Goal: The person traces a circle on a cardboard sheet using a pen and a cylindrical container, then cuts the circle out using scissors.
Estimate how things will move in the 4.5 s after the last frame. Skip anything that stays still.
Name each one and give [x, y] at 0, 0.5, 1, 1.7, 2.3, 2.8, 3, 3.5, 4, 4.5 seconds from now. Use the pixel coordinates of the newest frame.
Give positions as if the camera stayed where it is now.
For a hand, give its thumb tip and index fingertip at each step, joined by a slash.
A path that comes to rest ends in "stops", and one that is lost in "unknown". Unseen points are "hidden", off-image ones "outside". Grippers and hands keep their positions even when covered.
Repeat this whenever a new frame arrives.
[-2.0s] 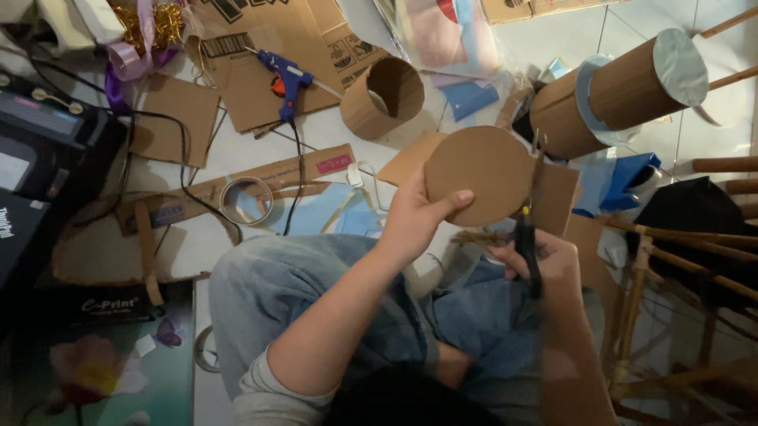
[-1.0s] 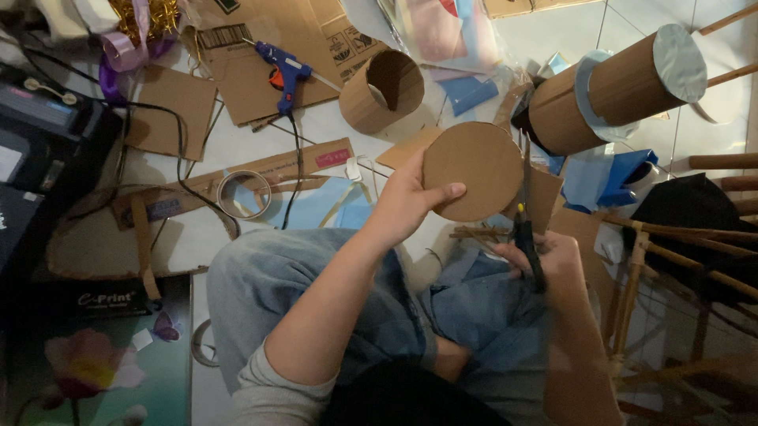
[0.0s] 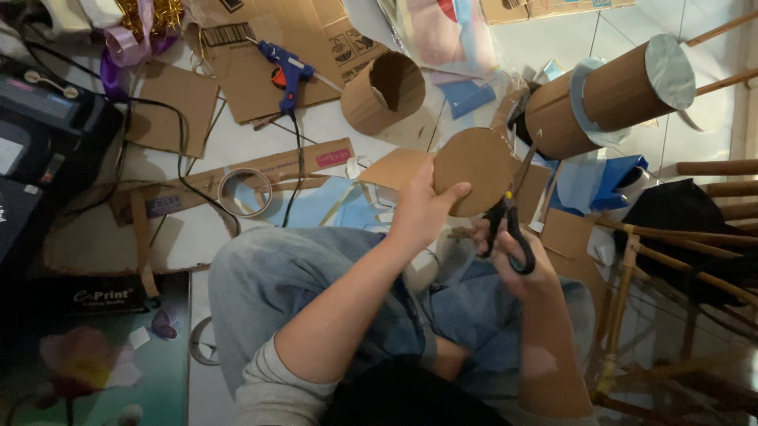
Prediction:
round cardboard disc: [474, 172] [480, 183] [480, 184] [488, 198] [348, 75] [338, 49] [342, 43] [357, 45] [399, 73] [490, 169]
black-handled scissors: [508, 206] [522, 219] [522, 222] [574, 193] [508, 210] [493, 230] stops
cardboard sheet with circular cutout: [417, 173] [419, 169] [401, 182] [408, 212] [424, 212] [419, 213] [440, 204] [502, 174] stops
short open cardboard tube: [383, 92] [383, 92] [383, 92] [383, 92] [383, 92] [383, 92] [383, 92] [383, 92] [446, 202] [482, 213]
left hand: [468, 193]/[456, 166] [472, 203]/[468, 171] [472, 208]/[468, 167] [484, 217]/[474, 184] [314, 99]/[308, 107] [317, 79]/[314, 88] [315, 78]/[318, 94] [334, 86]/[327, 94] [369, 103]/[358, 101] [454, 181]/[456, 171]
right hand: [489, 246]/[480, 235] [506, 254]/[509, 258] [505, 258]/[513, 265] [524, 228]/[536, 218] [509, 234]/[519, 230] [426, 249]/[434, 221] [473, 213]/[474, 216] [425, 157]/[437, 117] [468, 240]/[467, 233] [508, 246]/[497, 232]

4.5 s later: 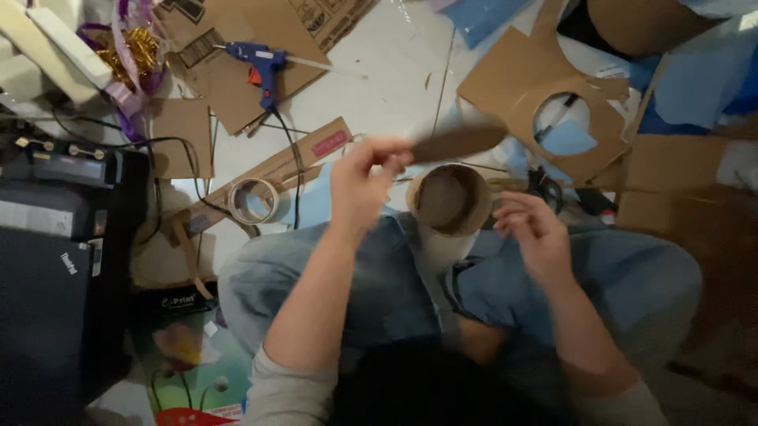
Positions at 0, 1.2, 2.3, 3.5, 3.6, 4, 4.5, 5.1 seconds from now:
round cardboard disc: [454, 142] [455, 204] [454, 204] [452, 199] [451, 200] [449, 202] [444, 201] [435, 202]
left hand: [407, 169]/[407, 156] [462, 258]/[431, 173] [424, 208]/[417, 197] [438, 221]/[424, 178] [439, 222]/[426, 174] [439, 226]/[432, 174] [439, 228]/[428, 173] [414, 202]/[408, 159]
right hand: [516, 224]/[507, 205] [481, 223]/[497, 193] [487, 205]/[497, 188] [479, 206]/[490, 180] [478, 207]/[488, 179] [477, 207]/[483, 180] [435, 210]/[460, 175] [417, 226]/[419, 184]

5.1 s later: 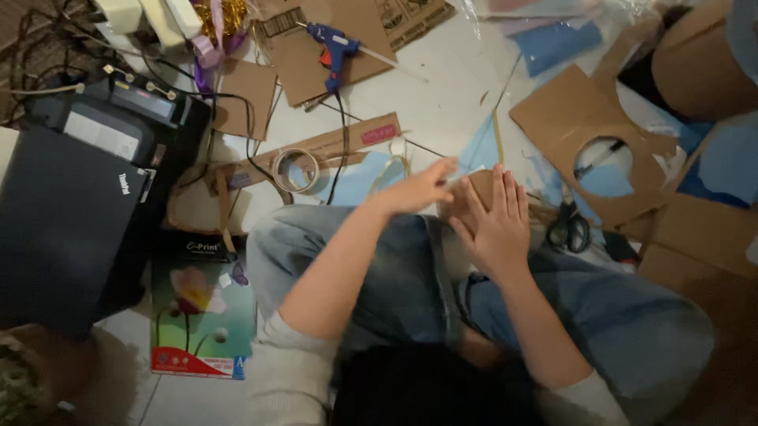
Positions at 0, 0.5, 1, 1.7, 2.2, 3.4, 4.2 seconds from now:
round cardboard disc: [476, 204] [474, 205] [476, 203] [488, 209] [495, 217] [492, 213] hidden
left hand: [454, 201]/[456, 161] [343, 93]/[330, 76] [337, 82]/[313, 60] [472, 218]/[464, 187] [481, 227]/[513, 201] [516, 253]/[523, 200] [502, 242]/[515, 205]
right hand: [453, 223]/[465, 184] [450, 225]/[465, 184] [449, 224]/[464, 183] [474, 231]/[492, 187] [491, 236]/[521, 192] [506, 205]/[515, 175] [447, 258]/[452, 215]

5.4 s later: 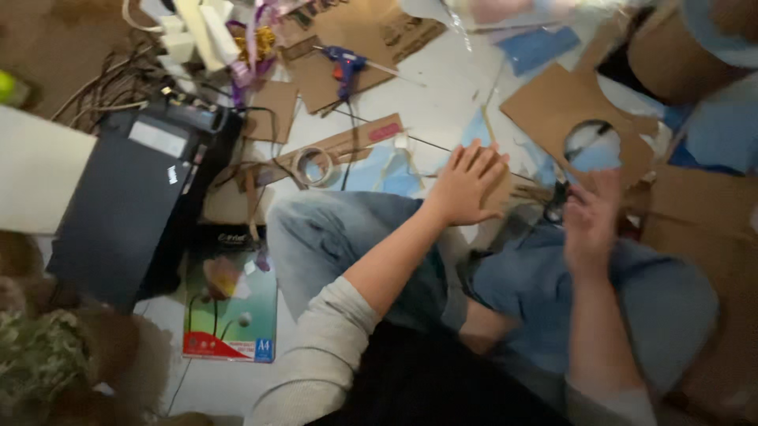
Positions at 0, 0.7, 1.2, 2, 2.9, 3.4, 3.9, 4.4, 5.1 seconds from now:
round cardboard disc: [486, 183] [418, 126] [430, 129] [472, 163] [481, 163] [474, 173] [476, 175] [493, 156] [477, 169]
left hand: [502, 226]/[507, 167] [369, 117]/[427, 92] [442, 151]/[449, 107] [444, 154]/[474, 118] [457, 150]/[453, 142] [455, 160]/[453, 152] [457, 161]/[456, 154] [461, 168]/[458, 157] [452, 164]/[450, 158]
right hand: [574, 210]/[616, 177] [543, 195]/[564, 169] [529, 196]/[545, 172] [513, 208]/[536, 170] [514, 178]/[525, 161] [505, 189]/[514, 173] [506, 190]/[515, 175] [523, 177]/[541, 154] [511, 175]/[518, 161]

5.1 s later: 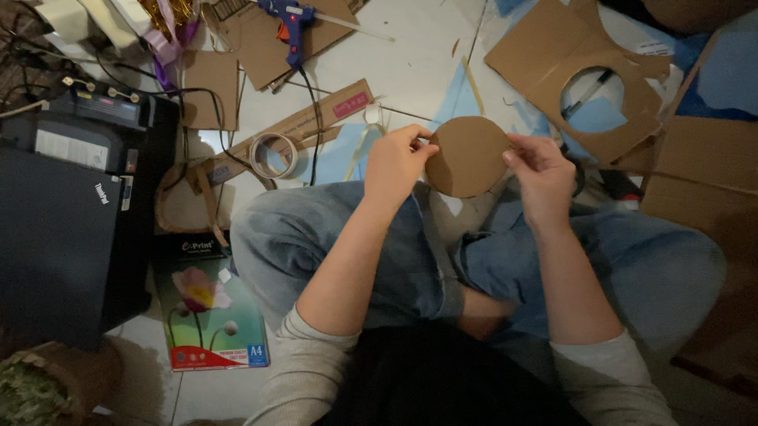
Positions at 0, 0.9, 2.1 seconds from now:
round cardboard disc: [467, 156] [468, 162] [466, 171]
left hand: [436, 153]/[433, 144] [443, 163]/[431, 149] [496, 200]/[499, 149]
right hand: [506, 160]/[514, 142] [505, 165]/[511, 147] [626, 162]/[628, 150]

